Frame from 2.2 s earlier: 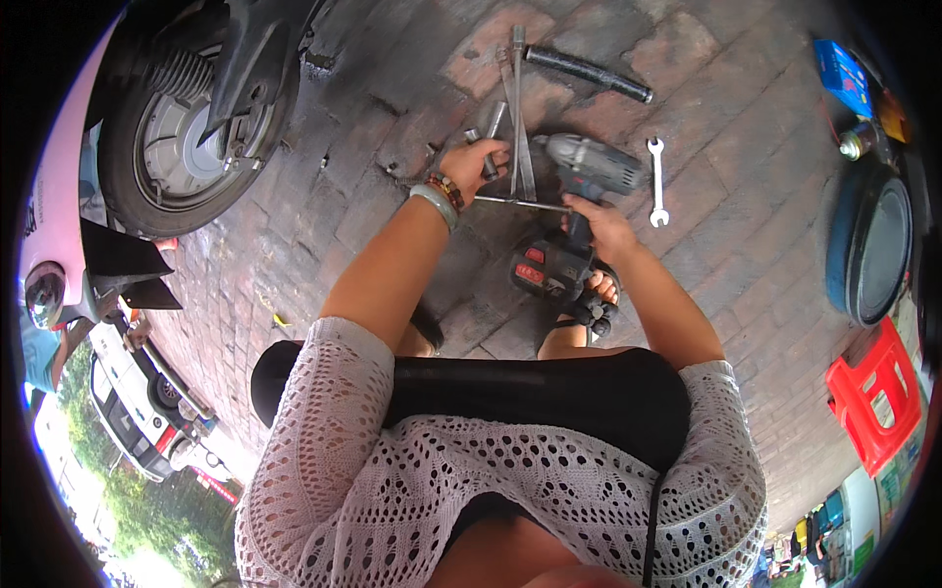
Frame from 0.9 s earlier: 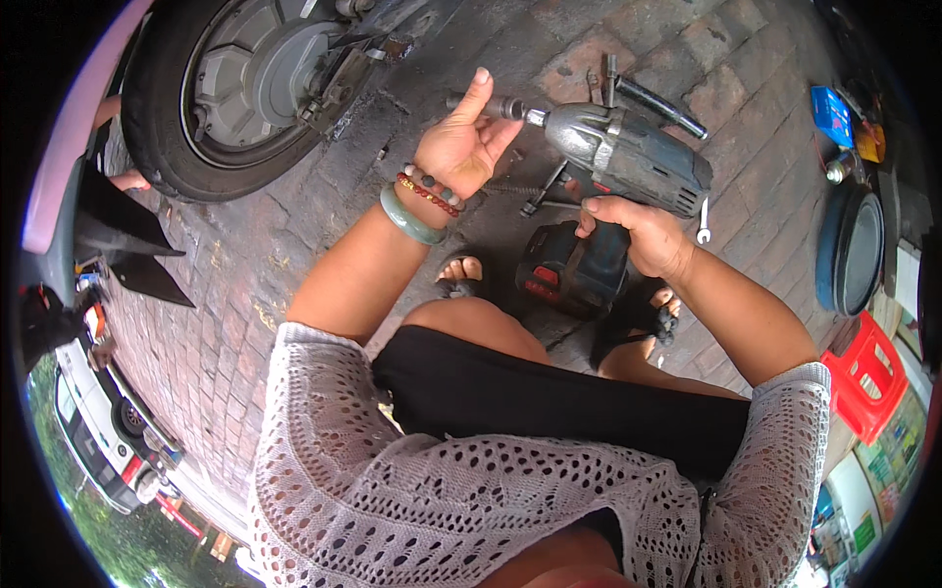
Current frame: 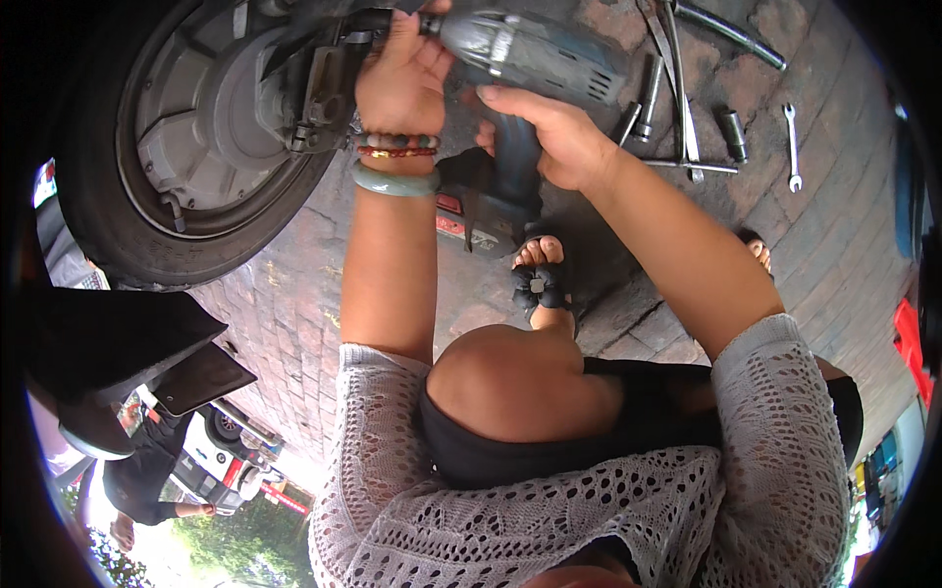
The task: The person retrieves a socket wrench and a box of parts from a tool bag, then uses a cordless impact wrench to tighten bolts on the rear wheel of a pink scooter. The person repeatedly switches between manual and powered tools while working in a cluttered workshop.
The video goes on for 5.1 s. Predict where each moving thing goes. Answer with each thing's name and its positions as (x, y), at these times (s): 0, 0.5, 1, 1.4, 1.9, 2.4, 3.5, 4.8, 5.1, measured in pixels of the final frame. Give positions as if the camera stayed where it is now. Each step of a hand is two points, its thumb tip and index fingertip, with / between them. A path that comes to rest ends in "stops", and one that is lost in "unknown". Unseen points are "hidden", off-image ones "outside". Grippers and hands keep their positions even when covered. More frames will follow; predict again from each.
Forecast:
cordless impact wrench: (518, 96) (502, 89) (495, 94) (495, 97) (498, 88) (495, 91) (521, 103) (798, 176) (855, 215)
short steel socket: (400, 22) (383, 20) (378, 22) (381, 23) (372, 22) (375, 22) (404, 24) (610, 95) (647, 100)
left hand: (394, 16)/(429, 5) (359, 23)/(403, 8) (377, 27)/(391, 36) (394, 32)/(411, 31) (363, 58)/(349, 47) (360, 52)/(348, 39) (360, 51)/(391, 10) (602, 115)/(596, 98) (639, 119)/(630, 94)
right hand: (488, 89)/(465, 102) (444, 98)/(460, 130) (444, 111)/(436, 117) (451, 122)/(439, 125) (455, 114)/(439, 110) (452, 111)/(439, 112) (493, 131)/(466, 124) (780, 201)/(770, 200) (840, 230)/(833, 195)

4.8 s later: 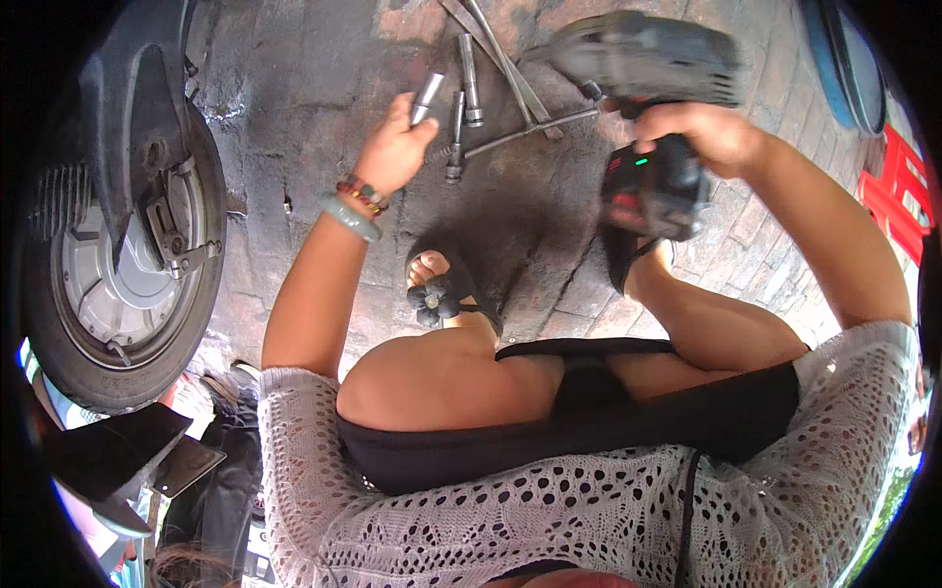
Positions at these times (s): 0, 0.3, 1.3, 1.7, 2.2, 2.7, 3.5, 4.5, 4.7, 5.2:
cordless impact wrench: (651, 91) (754, 107) (582, 105) (438, 149) (376, 156) (366, 156) stops
short steel socket: (425, 98) (469, 85) hidden hidden (545, 67) stops
long steel socket: (469, 79) (469, 79) (387, 84) (262, 159) (233, 136) (228, 134) (211, 145) (216, 141) stops
left hand: (428, 120)/(422, 105) (468, 106)/(457, 84) (345, 66)/(351, 89) (237, 147)/(251, 149) (235, 116)/(254, 136) (224, 117)/(241, 129) (203, 171)/(198, 152) (216, 166)/(181, 137) (215, 166)/(180, 136) (196, 151)/(222, 114)
right hand: (635, 130)/(627, 133) (740, 130)/(720, 95) (577, 154)/(527, 132) (421, 199)/(396, 180) (359, 184)/(351, 192) (350, 187)/(325, 186) (325, 202)/(312, 192) (326, 207)/(317, 200) (325, 205)/(317, 198) (340, 196)/(321, 176)

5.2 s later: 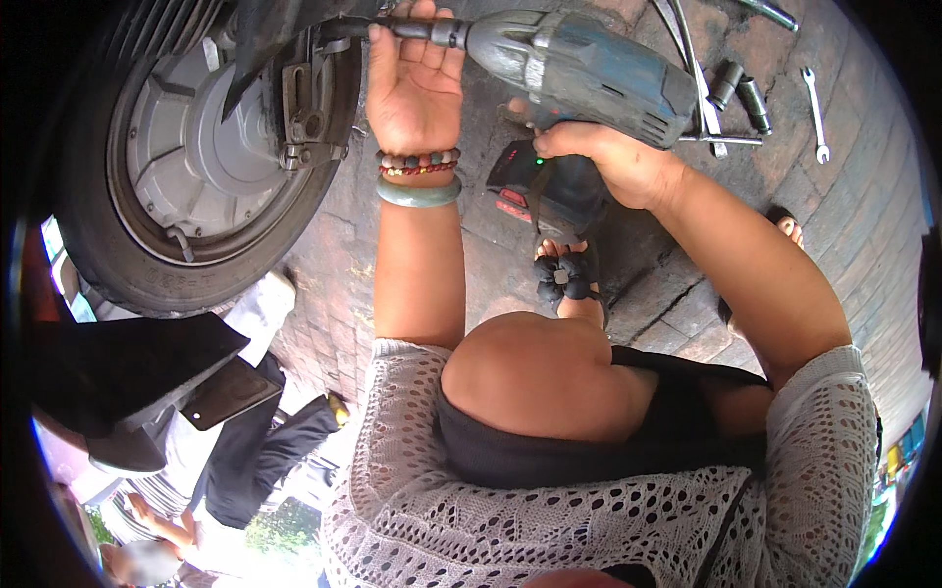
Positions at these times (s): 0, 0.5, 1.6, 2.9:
cordless impact wrench: (574, 106) (784, 162) (810, 130) (793, 114)
long steel socket: (391, 28) (603, 59) (712, 48) (704, 45)
left hand: (363, 31)/(405, 4) (609, 47)/(637, 56) (721, 84)/(720, 67) (693, 181)/(666, 166)
right hand: (543, 138)/(516, 109) (770, 208)/(736, 163) (806, 127)/(781, 112) (809, 231)/(795, 243)

